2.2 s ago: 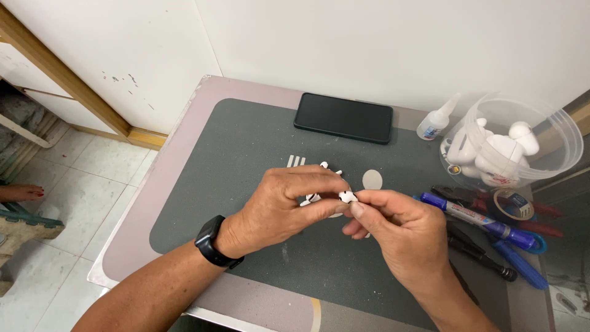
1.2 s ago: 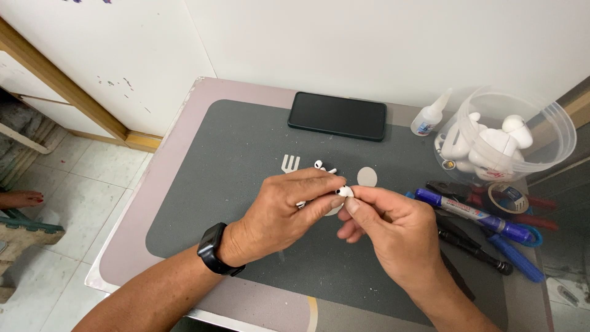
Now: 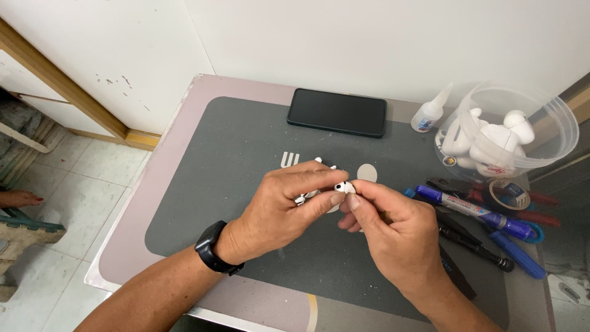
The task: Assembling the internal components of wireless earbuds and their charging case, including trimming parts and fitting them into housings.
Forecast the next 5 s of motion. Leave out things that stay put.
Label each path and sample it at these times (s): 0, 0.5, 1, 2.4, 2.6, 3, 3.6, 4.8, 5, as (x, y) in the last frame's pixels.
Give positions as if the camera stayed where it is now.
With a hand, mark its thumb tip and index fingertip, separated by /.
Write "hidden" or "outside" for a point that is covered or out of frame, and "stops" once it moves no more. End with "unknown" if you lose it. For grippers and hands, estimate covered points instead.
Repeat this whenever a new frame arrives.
left hand: (337, 196)/(346, 178) (340, 193)/(345, 182) (336, 198)/(342, 175) (338, 197)/(341, 184) (338, 199)/(342, 184) (338, 200)/(343, 185) (341, 205)/(346, 188) stops
right hand: (353, 198)/(342, 189) (355, 197)/(343, 185) (351, 199)/(339, 190) (349, 202)/(337, 200) (350, 203)/(337, 202) (350, 204)/(336, 203) (348, 207)/(334, 206) (350, 207)/(337, 208) (348, 209)/(337, 213)

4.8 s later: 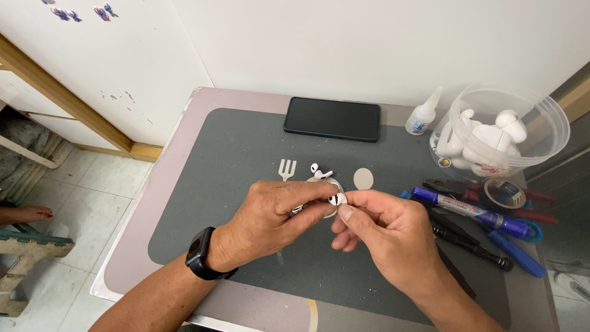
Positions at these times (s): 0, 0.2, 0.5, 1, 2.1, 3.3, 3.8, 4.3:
left hand: (331, 207)/(336, 191) (330, 209)/(334, 194) (331, 209)/(337, 192) (331, 199)/(337, 190) (332, 213)/(338, 194) (336, 190)/(334, 206) (335, 204)/(351, 197) (338, 212)/(338, 191)
right hand: (344, 210)/(331, 211) (342, 212)/(332, 216) (342, 211)/(331, 211) (345, 205)/(333, 205) (340, 212)/(333, 218) (341, 210)/(337, 207) (349, 205)/(343, 231) (350, 204)/(341, 227)

